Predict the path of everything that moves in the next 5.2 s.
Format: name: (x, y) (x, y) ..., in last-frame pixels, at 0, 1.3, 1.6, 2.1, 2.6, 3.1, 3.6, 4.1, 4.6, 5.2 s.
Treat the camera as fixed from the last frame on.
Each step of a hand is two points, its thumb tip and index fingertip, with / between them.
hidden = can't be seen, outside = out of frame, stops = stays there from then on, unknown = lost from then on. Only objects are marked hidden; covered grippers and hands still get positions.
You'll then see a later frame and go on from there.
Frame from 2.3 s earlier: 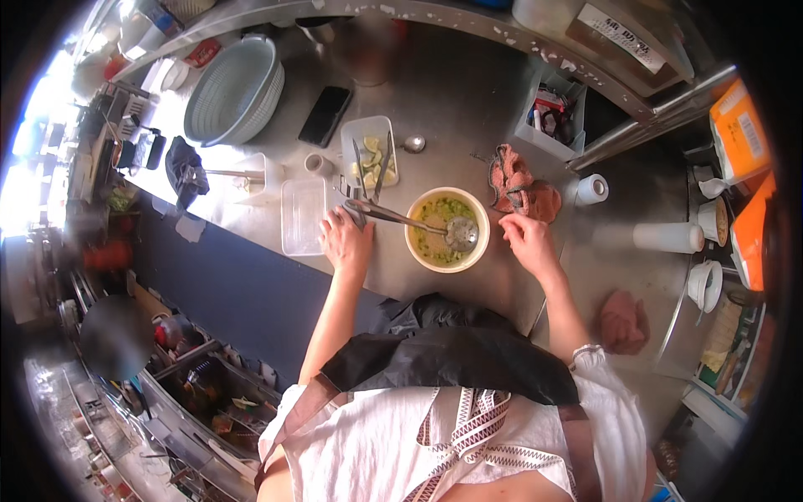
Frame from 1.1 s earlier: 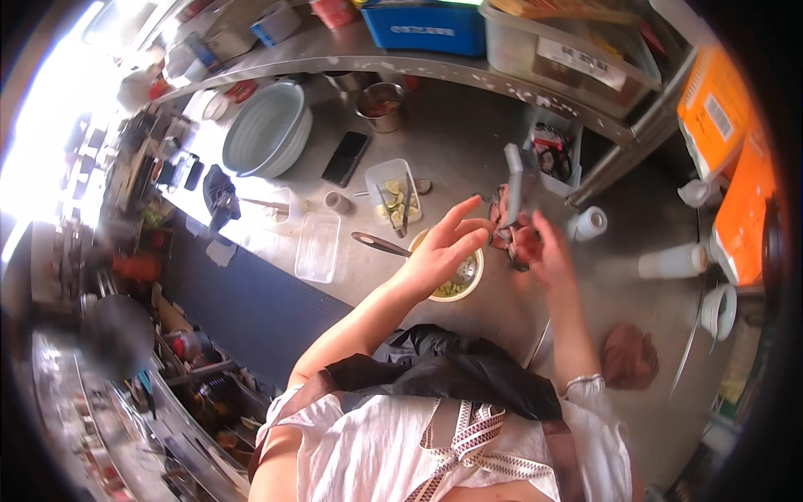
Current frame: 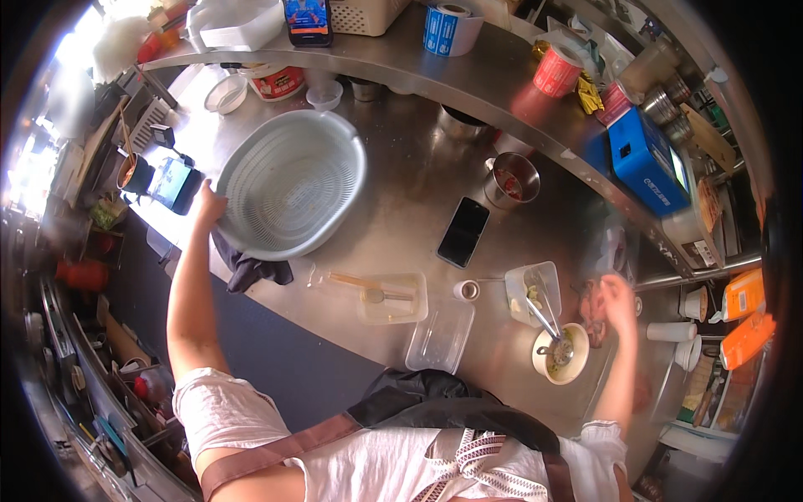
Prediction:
black stapler: hidden hidden hidden hidden (349, 106) (560, 303) (632, 353) (626, 371) (631, 379) (638, 399)
left hand: (220, 197)/(208, 178) (357, 89)/(354, 80) (360, 105)/(356, 96) (356, 94)/(354, 80) (329, 122)/(332, 99) (559, 328)/(549, 292) (617, 356)/(624, 338) (624, 358)/(624, 350) (624, 365)/(614, 370) (604, 379)/(595, 386)
right hand: (603, 284)/(602, 280) (568, 274)/(567, 266) (563, 283)/(564, 277) (549, 285)/(550, 278) (530, 320)/(531, 309) (536, 358)/(541, 336) (629, 376)/(619, 373) (613, 393)/(633, 376) (636, 389)/(638, 386) (672, 407)/(662, 400)

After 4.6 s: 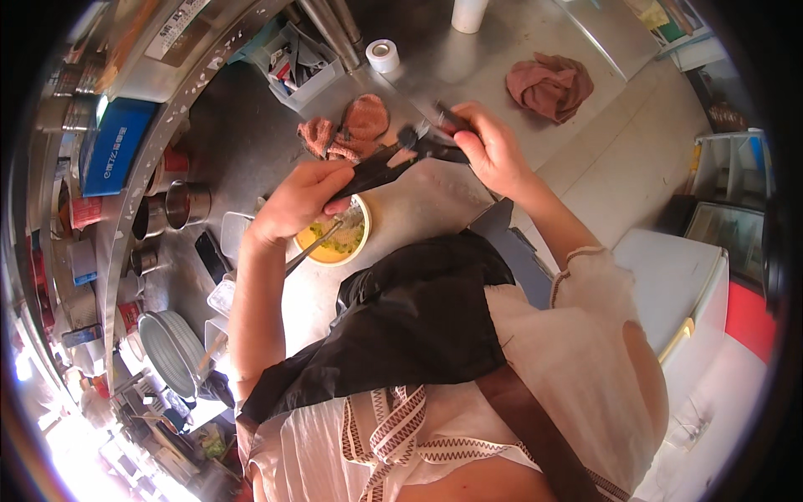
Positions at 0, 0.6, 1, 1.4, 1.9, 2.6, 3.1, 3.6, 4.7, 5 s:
gray stapler: hidden hidden hidden hidden hidden hidden hidden hidden (387, 170) (399, 207)
black stapler: (404, 153) (487, 141) (519, 122) (502, 113) (448, 136) (407, 152) (395, 163) (365, 175) (401, 161) (401, 161)
left hand: (350, 175)/(344, 199) (365, 209)/(364, 229) (399, 210)/(409, 199) (402, 218)/(401, 203) (399, 231)/(379, 184) (380, 210)/(368, 198) (377, 218)/(358, 193) (362, 219)/(348, 200) (373, 189)/(367, 190) (353, 213)/(345, 220)
right hand: (448, 138)/(450, 128) (576, 65)/(540, 79) (596, 64)/(560, 57) (571, 52)/(553, 59) (504, 75)/(490, 82) (452, 94)/(443, 113) (431, 75)/(435, 92) (309, 70)/(324, 66) (407, 173)/(399, 186) (432, 199)/(435, 206)

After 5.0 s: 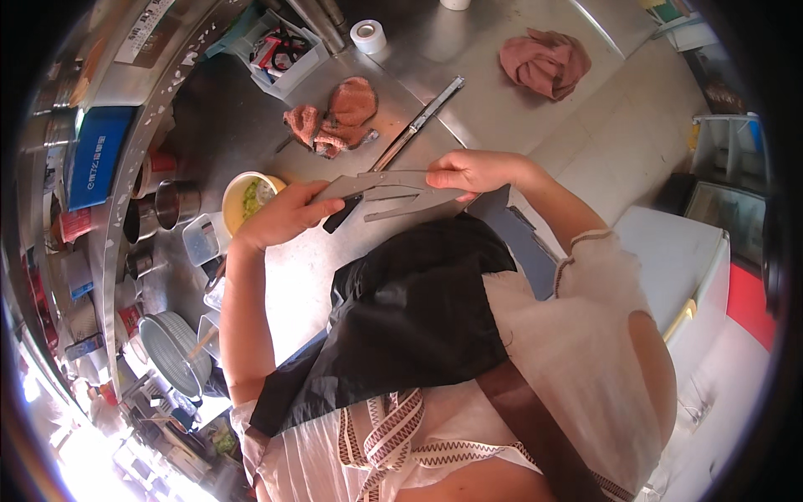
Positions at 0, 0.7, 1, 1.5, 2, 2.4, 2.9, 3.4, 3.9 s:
gray stapler: (391, 192) (384, 153) (411, 158) (420, 127) (410, 131) (411, 133) (411, 151) (411, 167) (412, 168)
left hand: (343, 200)/(335, 208) (344, 194)/(358, 231) (342, 226)/(347, 250) (352, 227)/(363, 234) (354, 216)/(360, 222) (352, 213)/(359, 218) (358, 214)/(371, 199) (362, 218)/(378, 202) (344, 210)/(383, 211)
right hand: (426, 182)/(429, 189) (412, 141)/(405, 137) (474, 67)/(443, 81) (510, 48)/(462, 48) (507, 44)/(456, 46) (511, 40)/(464, 46) (436, 66)/(420, 66) (401, 99)/(402, 89) (431, 109)/(423, 92)

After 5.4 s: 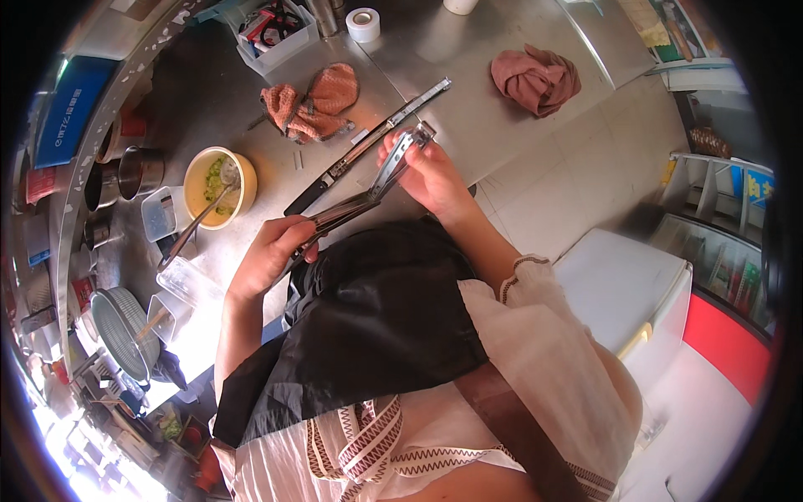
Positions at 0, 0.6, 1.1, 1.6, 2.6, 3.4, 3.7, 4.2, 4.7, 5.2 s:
gray stapler: (358, 205) (363, 210) (347, 220) (347, 217) (348, 212) (338, 219) stops
strip of staples: (359, 137) (359, 137) (360, 136) (361, 136) (457, 138) (413, 154) (419, 152) (403, 156) (374, 173) (370, 180)
left hand: (308, 225)/(317, 245) (311, 265)/(320, 271) (313, 264)/(314, 272) (308, 269)/(311, 273) (307, 261)/(311, 265) (300, 272)/(306, 272) (300, 272)/(305, 275) (298, 268)/(307, 257) stops
right hand: (418, 144)/(400, 136) (419, 156)/(425, 151) (336, 151)/(335, 150) (365, 133)/(369, 124) (456, 144)/(456, 134) (417, 152)/(419, 147) (422, 145)/(410, 146) (399, 160)/(390, 152) (382, 172)/(371, 168) (377, 176)/(372, 171)

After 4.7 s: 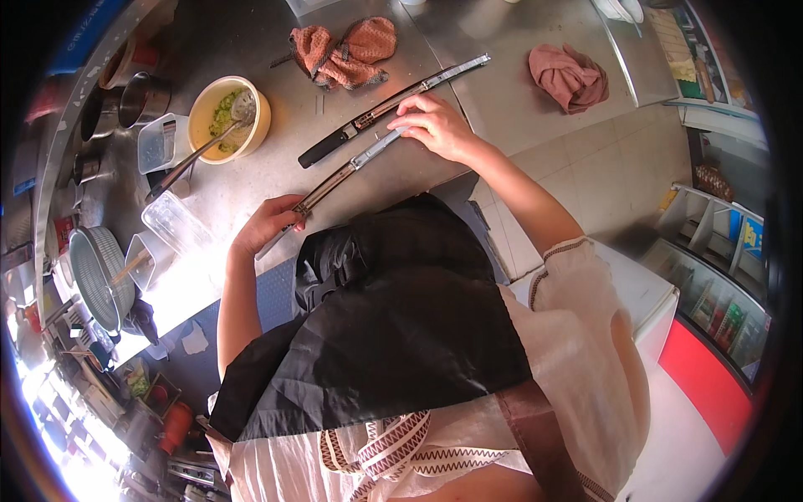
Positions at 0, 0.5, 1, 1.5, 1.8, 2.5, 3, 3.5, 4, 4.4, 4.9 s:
gray stapler: (344, 172) (346, 172) (347, 170) (348, 170) (347, 169) (346, 169) (345, 168) (346, 167) (347, 167) (344, 190) (358, 163)
short strip of staples: (320, 103) (320, 103) (323, 93) (408, 81) (401, 126) (387, 132) (385, 136) hidden hidden hidden hidden
left hand: (297, 218)/(309, 205) (297, 217)/(309, 206) (299, 216)/(312, 205) (297, 215)/(313, 203) (297, 214)/(312, 209) (298, 214)/(311, 206) (297, 214)/(310, 210) (298, 214)/(311, 210) (300, 214)/(311, 210) (341, 196)/(351, 189) (358, 139)/(371, 156)
right hand: (405, 132)/(395, 126) (402, 133)/(398, 127) (330, 90)/(330, 84) (410, 82)/(405, 84) (407, 121)/(404, 119) (394, 132)/(394, 128) (391, 137)/(391, 132) (420, 131)/(399, 131) (423, 131)/(408, 126) (364, 193)/(350, 149) (380, 164)/(379, 138)

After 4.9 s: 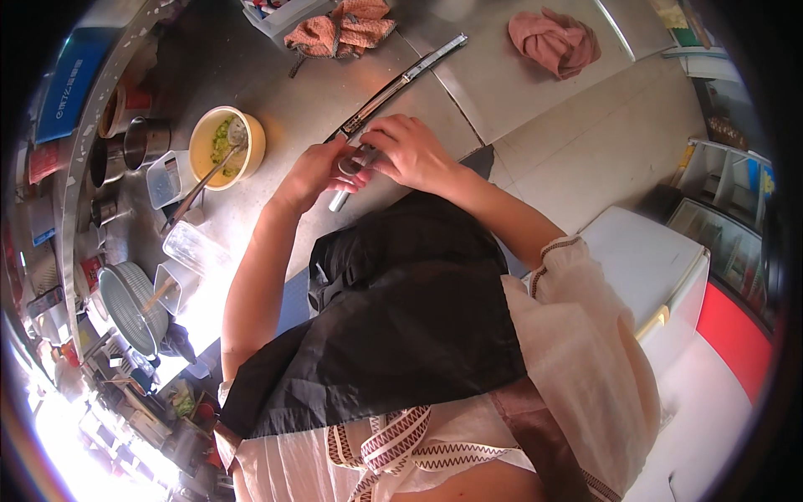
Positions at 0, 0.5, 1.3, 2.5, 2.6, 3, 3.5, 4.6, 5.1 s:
gray stapler: (353, 167) (389, 113) (378, 161) (336, 187) (331, 188) (318, 184) (309, 94) (302, 67) (302, 67)
black stapler: (388, 92) (388, 92) (388, 92) (388, 92) (388, 92) (388, 92) (388, 92) (369, 101) (373, 124)
left hand: (347, 143)/(364, 158) (381, 162)/(365, 147) (386, 197)/(378, 185) (350, 172)/(355, 180) (343, 167)/(345, 181) (333, 184)/(336, 194) (296, 83)/(305, 100) (398, 63)/(382, 41) (386, 75)/(379, 66)
right hand: (375, 163)/(368, 138) (379, 129)/(378, 112) (406, 115)/(394, 118) (356, 159)/(367, 164) (351, 160)/(356, 169) (335, 173)/(345, 180) (341, 113)/(350, 110) (394, 59)/(393, 41) (386, 64)/(386, 56)

